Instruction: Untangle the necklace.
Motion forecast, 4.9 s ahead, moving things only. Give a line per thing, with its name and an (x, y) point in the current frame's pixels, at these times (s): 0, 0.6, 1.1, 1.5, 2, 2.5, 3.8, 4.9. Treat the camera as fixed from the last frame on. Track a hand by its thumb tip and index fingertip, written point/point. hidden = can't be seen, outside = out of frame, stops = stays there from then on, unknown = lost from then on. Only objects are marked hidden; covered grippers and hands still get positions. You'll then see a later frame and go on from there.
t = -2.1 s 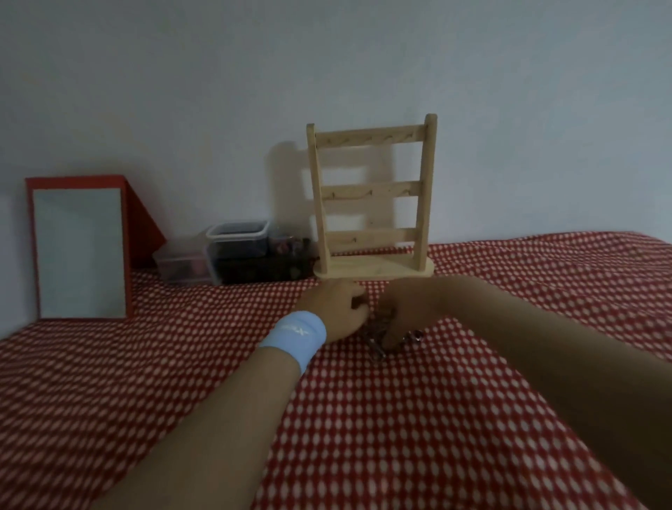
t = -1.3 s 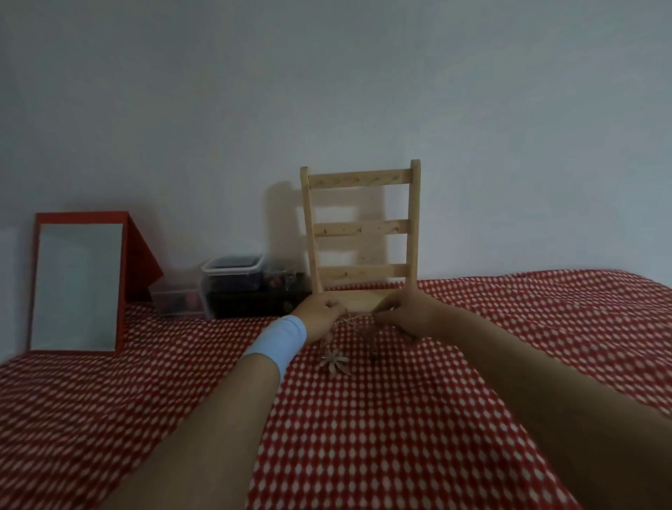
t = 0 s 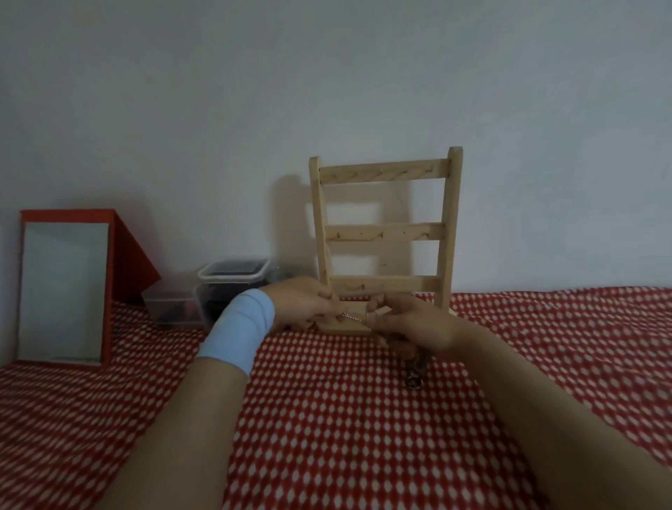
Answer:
tangled silver necklace chains with pendants: (380, 339) (371, 350) (360, 320) (371, 331) (384, 339) (383, 366) (369, 338) (355, 336)
left hand: (352, 303)/(345, 322) (347, 332)/(341, 335) (365, 305)/(361, 326) (335, 280)/(332, 293) (324, 274)/(314, 290) (372, 328)/(375, 329) (374, 311)/(380, 318) (359, 283)/(361, 282)
right hand: (365, 322)/(365, 319) (374, 315)/(364, 332) (369, 315)/(369, 322) (378, 332)/(370, 337) (374, 301)/(369, 317) (397, 359)/(394, 353) (392, 299)/(384, 313) (382, 291)/(378, 300)

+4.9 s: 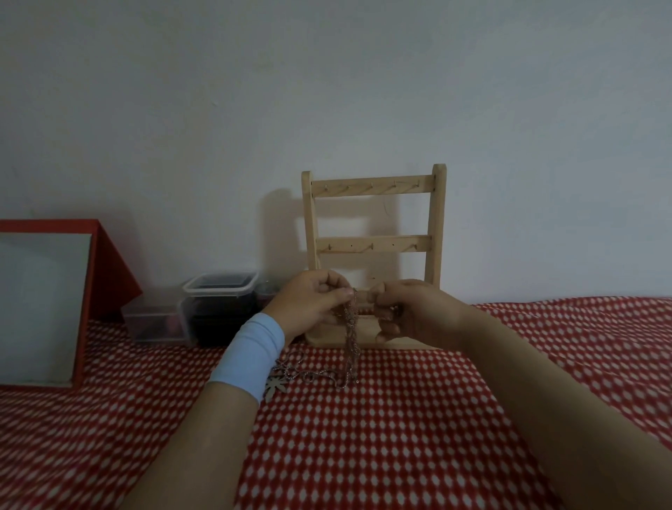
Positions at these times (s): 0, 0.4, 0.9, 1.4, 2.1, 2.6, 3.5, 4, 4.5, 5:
tangled silver necklace chains with pendants: (350, 345) (346, 343) (342, 344) (352, 344) (346, 347) (339, 349) (306, 367) (330, 353) (338, 353) (341, 349)
left hand: (351, 293)/(353, 292) (352, 286)/(355, 290) (347, 281)/(342, 294) (353, 266)/(365, 265) (337, 282)/(341, 280) (357, 299)/(357, 309) (340, 338)/(339, 353) (351, 318)/(352, 337) (359, 304)/(353, 338) (355, 308)/(369, 322)
right hand: (374, 301)/(371, 309) (360, 294)/(363, 310) (371, 296)/(361, 308) (366, 341)/(363, 341) (376, 293)/(366, 297) (369, 290)/(364, 298) (398, 348)/(394, 348) (361, 325)/(360, 330) (363, 319)/(361, 323) (364, 318)/(355, 309)

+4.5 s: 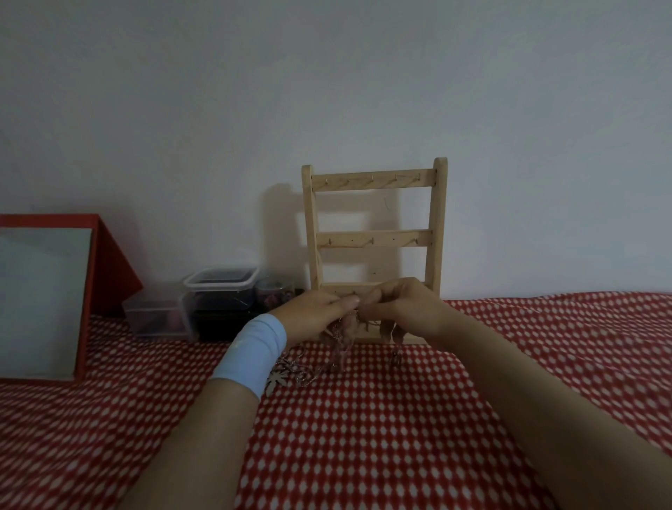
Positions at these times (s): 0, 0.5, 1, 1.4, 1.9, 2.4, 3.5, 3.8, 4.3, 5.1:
tangled silver necklace chains with pendants: (338, 347) (341, 343) (348, 353) (361, 348) (350, 344) (348, 342) (359, 333) (353, 335) (352, 342) (346, 345)
left hand: (360, 298)/(353, 332) (356, 303)/(369, 316) (347, 321)/(354, 324) (361, 299)/(356, 294) (352, 310)/(357, 307) (347, 296)/(344, 314) (355, 308)/(356, 309) (346, 299)/(349, 302) (351, 291)/(359, 294) (347, 303)/(353, 298)
right hand: (363, 314)/(361, 317) (364, 313)/(355, 304) (377, 331)/(370, 333) (360, 309)/(358, 317) (358, 304)/(371, 322) (356, 303)/(350, 317) (356, 303)/(355, 300) (347, 301)/(350, 313) (355, 291)/(353, 306) (355, 306)/(352, 317)

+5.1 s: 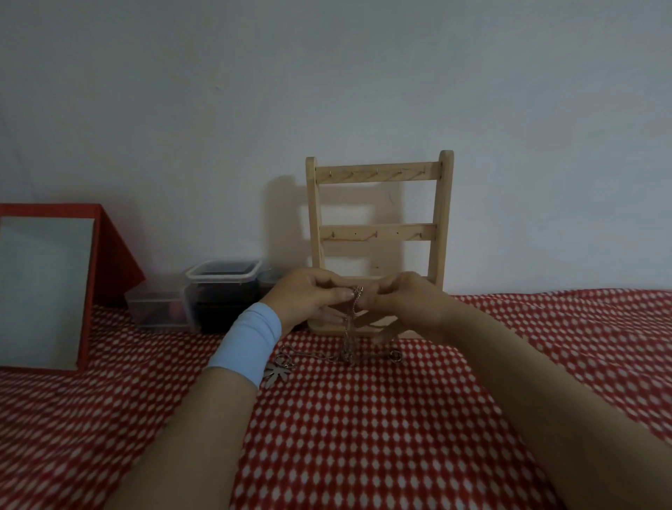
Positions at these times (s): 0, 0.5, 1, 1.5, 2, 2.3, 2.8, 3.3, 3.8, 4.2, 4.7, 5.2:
tangled silver necklace chains with pendants: (349, 339) (350, 337) (343, 347) (349, 356) (348, 350) (362, 349) (346, 363) (318, 374) (322, 359) (314, 335) (308, 358) (290, 358)
left hand: (351, 296)/(356, 291) (348, 289)/(349, 294) (351, 303)/(333, 312) (360, 301)/(362, 294) (342, 269)/(346, 286) (355, 280)/(350, 295) (328, 321)/(331, 338) (238, 352)/(229, 359) (317, 351)/(306, 365) (290, 324)/(292, 336) (306, 358)/(309, 348) (291, 322)/(294, 336)
right hand: (359, 300)/(355, 310) (360, 289)/(358, 300) (356, 290)/(359, 307) (363, 280)/(365, 295) (358, 276)/(363, 278) (368, 294)/(371, 302) (346, 307)/(350, 321) (330, 360)/(321, 358) (313, 322)/(316, 339) (314, 273)/(316, 307) (308, 331)/(317, 323) (301, 340)/(301, 350)

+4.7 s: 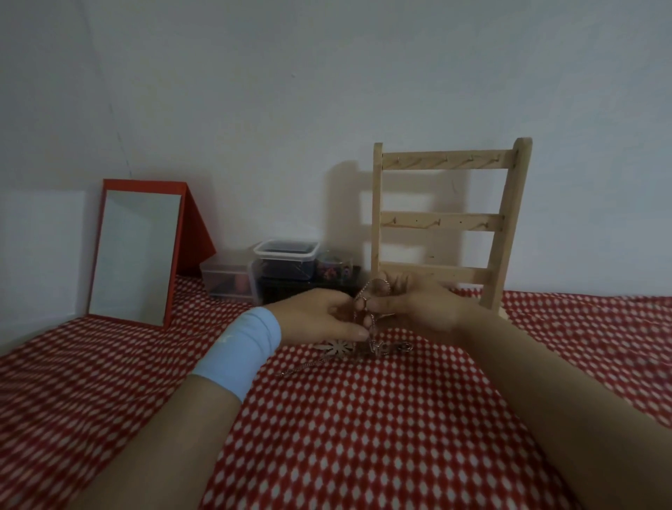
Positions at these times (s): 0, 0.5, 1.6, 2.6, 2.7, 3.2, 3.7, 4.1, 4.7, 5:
tangled silver necklace chains with pendants: (368, 334) (349, 333) (350, 309) (355, 340) (351, 343) (369, 372) (360, 361) (354, 360) stops
left hand: (366, 334)/(368, 326) (351, 301)/(354, 313) (341, 274)/(352, 281) (350, 291)/(349, 300) (362, 300)/(364, 312) (348, 356)/(354, 336) (359, 322)/(359, 321) (374, 334)/(382, 335) (364, 332)/(369, 325) (365, 329)/(361, 321)
right hand: (368, 309)/(379, 303) (361, 318)/(360, 327) (387, 314)/(373, 313) (366, 313)/(352, 300) (371, 313)/(367, 323) (367, 342)/(359, 342) (384, 274)/(371, 289) (391, 263)/(385, 273) (370, 334)/(367, 334) (363, 317)/(366, 331)

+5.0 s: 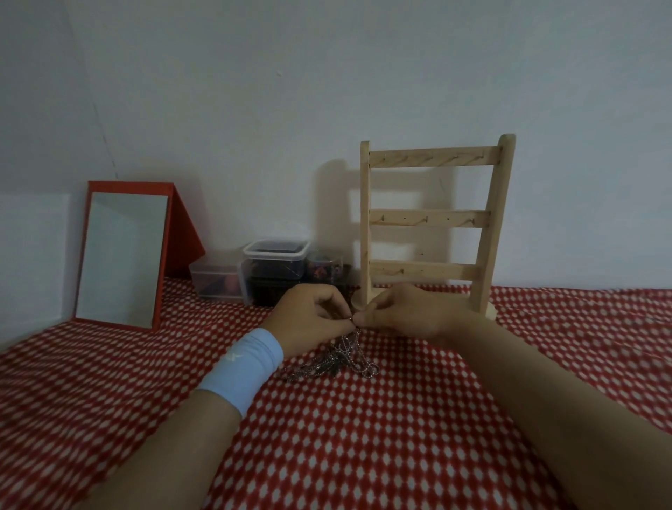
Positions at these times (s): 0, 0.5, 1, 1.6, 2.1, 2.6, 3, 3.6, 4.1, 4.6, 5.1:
tangled silver necklace chains with pendants: (341, 355) (341, 360) (343, 370) (337, 347) (364, 334) (356, 329) (350, 311) (358, 321) (369, 328) (377, 327) (356, 323)
left hand: (355, 327)/(350, 319) (348, 342)/(344, 337) (344, 368)/(340, 351) (337, 331)/(334, 342) (363, 311)/(356, 314) (353, 305)/(336, 299) (333, 303)/(333, 290) (362, 288)/(373, 296) (365, 291)/(378, 308) (385, 318)/(378, 306) (362, 283)/(375, 302)
right hand: (352, 315)/(356, 329) (353, 324)/(359, 339) (348, 332)/(352, 354) (361, 274)/(348, 298) (369, 265)/(366, 283) (347, 307)/(360, 315) (375, 296)/(361, 297) (371, 289)/(368, 300) (375, 316)/(373, 324) (372, 293)/(364, 324) (373, 302)/(372, 304)

